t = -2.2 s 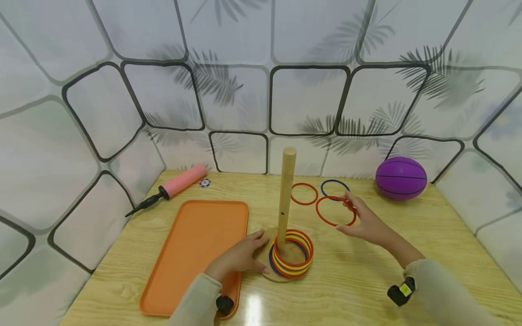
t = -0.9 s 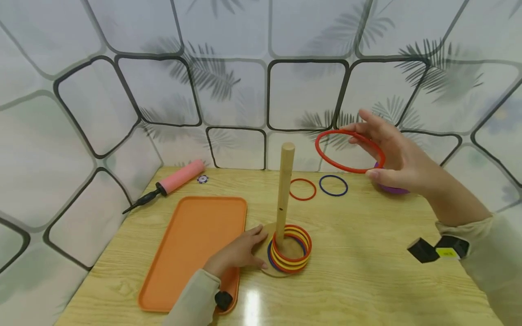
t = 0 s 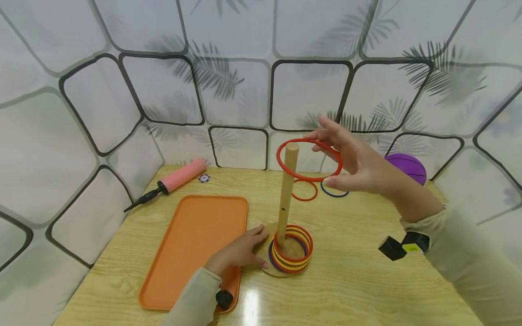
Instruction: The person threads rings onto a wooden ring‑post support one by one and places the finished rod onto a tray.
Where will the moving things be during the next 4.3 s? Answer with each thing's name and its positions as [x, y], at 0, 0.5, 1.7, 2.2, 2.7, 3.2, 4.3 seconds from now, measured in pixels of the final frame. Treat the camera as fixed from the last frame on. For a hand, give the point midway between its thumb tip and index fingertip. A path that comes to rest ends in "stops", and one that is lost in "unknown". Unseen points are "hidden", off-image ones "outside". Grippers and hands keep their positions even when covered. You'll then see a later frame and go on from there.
red plastic ring: [309, 160] [302, 181] [295, 234] [294, 243] stops
right hand: [318, 148] [310, 171] [302, 226] [301, 234] [304, 236] [317, 217] [341, 190]

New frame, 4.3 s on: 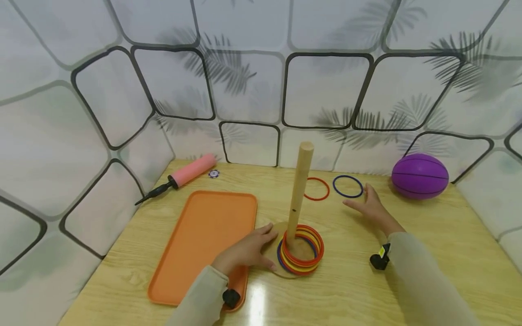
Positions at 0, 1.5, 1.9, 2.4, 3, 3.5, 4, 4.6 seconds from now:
blue plastic ring: [347, 187] [347, 190] [352, 197] [361, 203] [364, 198] [367, 186] [368, 164] [328, 155]
right hand: [355, 191] [347, 186] [352, 194] [359, 202] [363, 194] [368, 181] [371, 154] [330, 145]

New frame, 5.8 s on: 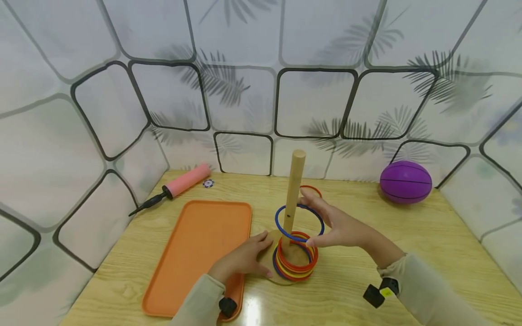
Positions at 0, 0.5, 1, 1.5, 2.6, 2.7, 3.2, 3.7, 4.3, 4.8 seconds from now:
blue plastic ring: [299, 223] [297, 239] [299, 247] stops
right hand: [301, 212] [300, 229] [301, 239] [309, 234] [316, 198] [315, 197] [310, 191] [306, 194] [306, 193] [312, 199]

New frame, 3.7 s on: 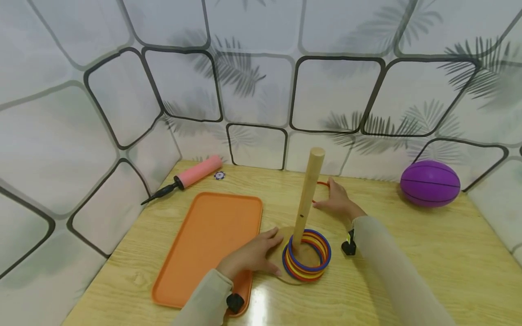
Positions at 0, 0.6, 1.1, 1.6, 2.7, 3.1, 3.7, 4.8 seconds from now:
red plastic ring: [321, 193] [320, 194] [326, 200] [338, 208] [383, 180] [385, 151] [347, 160] [322, 220]
right hand: [320, 191] [320, 190] [326, 197] [340, 203] [382, 166] [385, 135] [347, 142] [328, 208]

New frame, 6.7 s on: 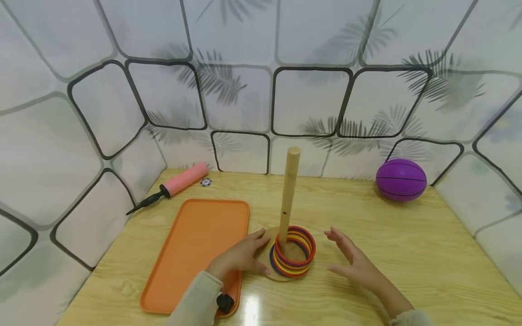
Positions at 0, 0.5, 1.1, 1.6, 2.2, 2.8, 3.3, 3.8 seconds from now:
blue plastic ring: [295, 248] [295, 248] [295, 248] [295, 248] [303, 249] [324, 247] [341, 246] [341, 250]
red plastic ring: [295, 245] [295, 245] [295, 245] [295, 245] [304, 246] [325, 245] [342, 244] [342, 247]
wooden ring post with round base: [285, 214] [285, 214] [285, 214] [286, 214] [295, 213] [321, 209] [339, 207] [340, 211]
orange plastic tray: [199, 254] [199, 254] [199, 254] [199, 256] [198, 256] [210, 257] [252, 261] [297, 266]
left hand: [270, 252] [254, 243] [177, 236] [170, 243] [168, 243] [178, 243] [216, 248] [255, 253]
right hand: [329, 245] [327, 231] [294, 215] [283, 213] [291, 211] [318, 207] [335, 206] [337, 209]

